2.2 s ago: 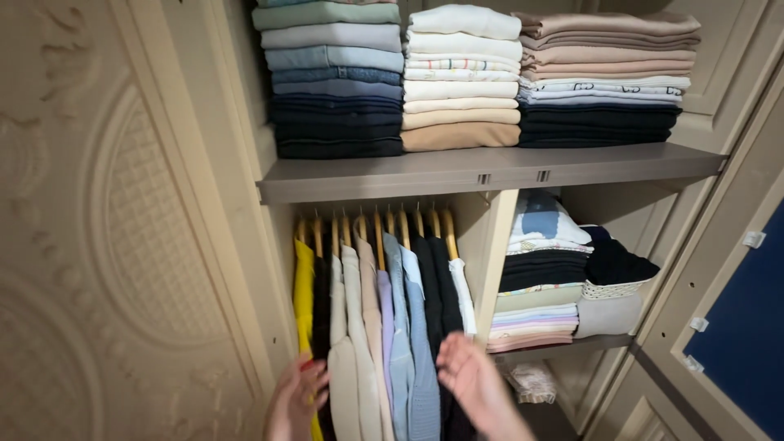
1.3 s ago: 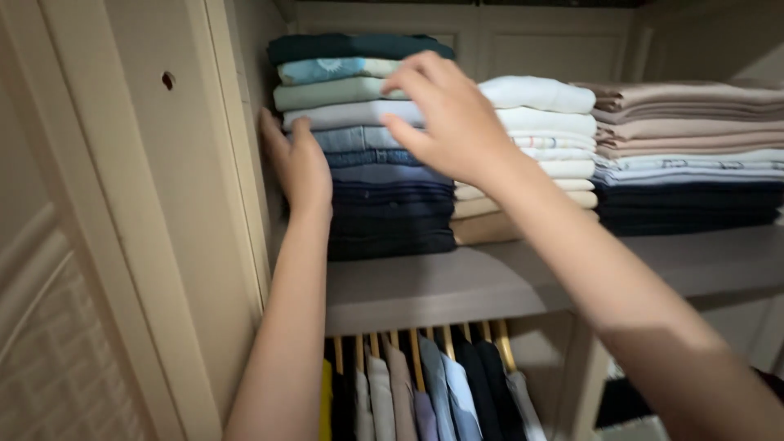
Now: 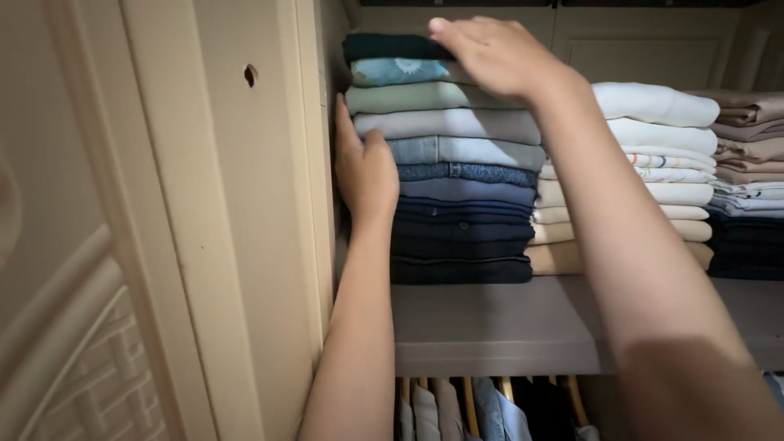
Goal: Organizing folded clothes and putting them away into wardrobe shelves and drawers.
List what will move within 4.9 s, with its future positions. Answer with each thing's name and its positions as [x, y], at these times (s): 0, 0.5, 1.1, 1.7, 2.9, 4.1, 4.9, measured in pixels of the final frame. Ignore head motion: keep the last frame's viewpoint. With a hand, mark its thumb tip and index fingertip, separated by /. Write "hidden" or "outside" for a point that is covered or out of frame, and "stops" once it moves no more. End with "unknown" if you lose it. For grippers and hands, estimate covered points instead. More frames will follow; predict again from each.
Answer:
left hand: [367, 120]/[340, 92] outside [465, 38]/[441, 71] [381, 176]/[352, 184] [734, 31]/[684, 63] [691, 91]/[632, 110] [697, 55]/[600, 114]
right hand: [429, 31]/[434, 37] outside/[474, 23] [557, 31]/[505, 43] [590, 154]/[557, 142] [725, 67]/[683, 79] [704, 103]/[690, 87] [662, 86]/[622, 92]

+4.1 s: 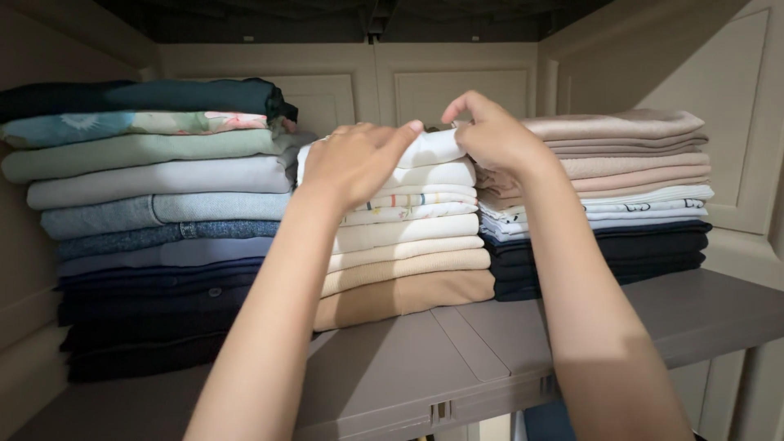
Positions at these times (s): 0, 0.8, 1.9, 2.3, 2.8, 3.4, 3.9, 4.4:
left hand: [410, 126]/[395, 144] [381, 93]/[352, 151] [292, 142]/[282, 157] [291, 122]/[285, 107] [373, 119]/[362, 147] [551, 60]/[513, 75] [593, 167]/[526, 134] [620, 122]/[551, 78]
right hand: [458, 132]/[449, 117] [386, 122]/[375, 127] [382, 131]/[377, 124] [378, 129]/[372, 125] [390, 114]/[377, 140] [582, 71]/[571, 73] [663, 109]/[645, 129] [748, 118]/[719, 118]

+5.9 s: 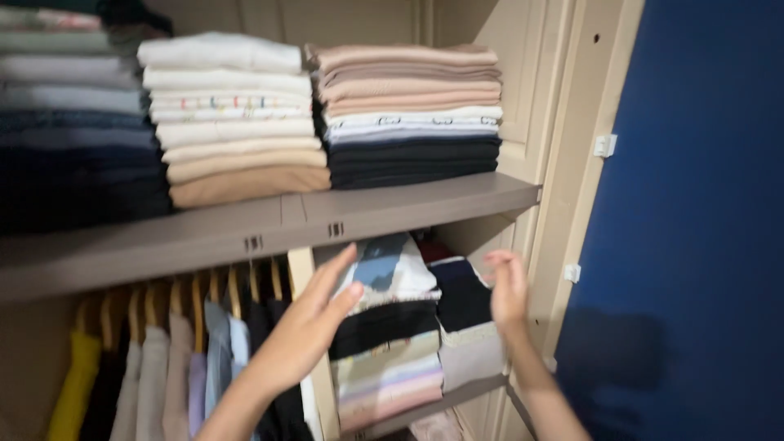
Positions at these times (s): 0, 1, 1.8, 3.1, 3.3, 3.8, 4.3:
left hand: [350, 283]/[348, 243] [387, 253]/[376, 235] [387, 258]/[356, 258] outside outside unknown
right hand: [505, 254]/[496, 253] [389, 228]/[388, 219] [342, 205]/[339, 195] outside outside unknown

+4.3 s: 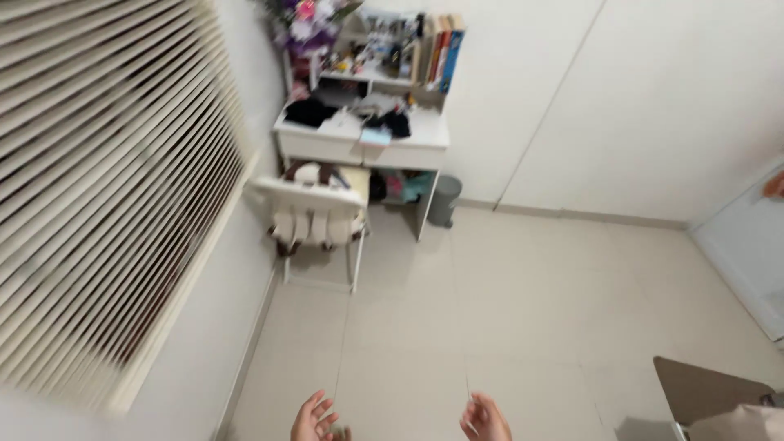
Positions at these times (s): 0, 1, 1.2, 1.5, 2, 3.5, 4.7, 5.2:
light gray ribbed bra: [377, 104] [377, 104] [377, 104] [377, 104] [359, 70] [405, 147] outside outside
left hand: [319, 388]/[329, 384] [379, 150]/[385, 154] [382, 131]/[386, 136] [377, 113]/[375, 127] [351, 90]/[347, 91] [414, 197]/[381, 213] outside outside
right hand: [485, 386]/[476, 388] [468, 152]/[464, 154] [455, 131]/[451, 133] [457, 134]/[453, 137] [430, 104]/[426, 106] [395, 138]/[371, 145] outside outside

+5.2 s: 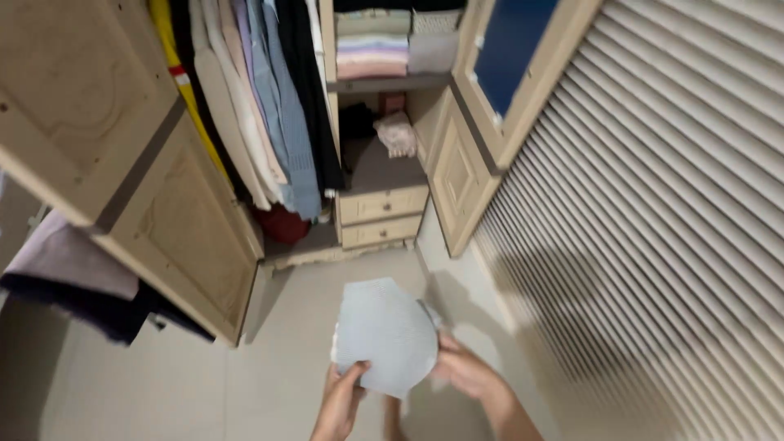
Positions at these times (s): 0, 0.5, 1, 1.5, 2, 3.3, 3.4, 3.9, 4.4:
light gray ribbed bra: [383, 337] [392, 217] [407, 188] [371, 146] [366, 135] stops
left hand: [370, 361]/[367, 346] [387, 234]/[382, 232] [351, 186]/[348, 190] [307, 171]/[309, 174] [310, 163]/[311, 165] [268, 154]/[271, 156] [269, 157]/[275, 158] [246, 86]/[254, 86] [259, 45]/[258, 34]
right hand: [428, 340]/[418, 326] [422, 222]/[402, 230] [412, 184]/[410, 187] [387, 138]/[391, 140] [375, 159]/[376, 161] [346, 113]/[339, 114] [339, 109]/[331, 110] [274, 67]/[270, 59] [279, 70]/[277, 53]

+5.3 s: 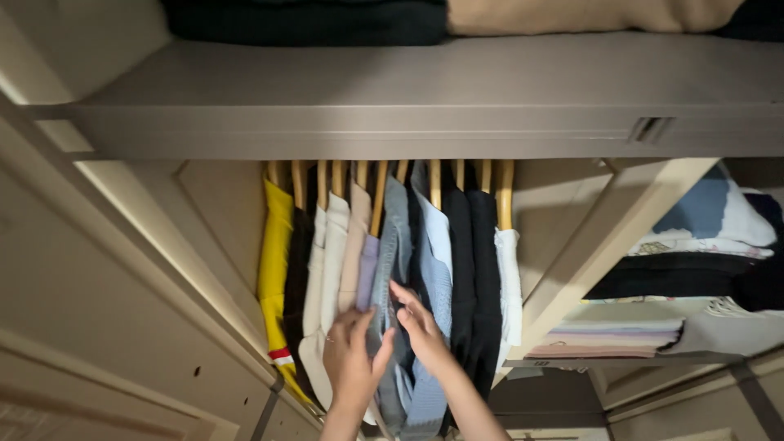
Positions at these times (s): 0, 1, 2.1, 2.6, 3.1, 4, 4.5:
left hand: [388, 336]/[375, 317] [422, 317]/[427, 292] [410, 298]/[398, 299] [411, 302]/[399, 300] [436, 305]/[409, 308] outside outside
right hand: [400, 311]/[394, 284] [448, 329]/[446, 311] [457, 313]/[458, 299] [438, 323]/[453, 296] [450, 343]/[457, 306] outside outside

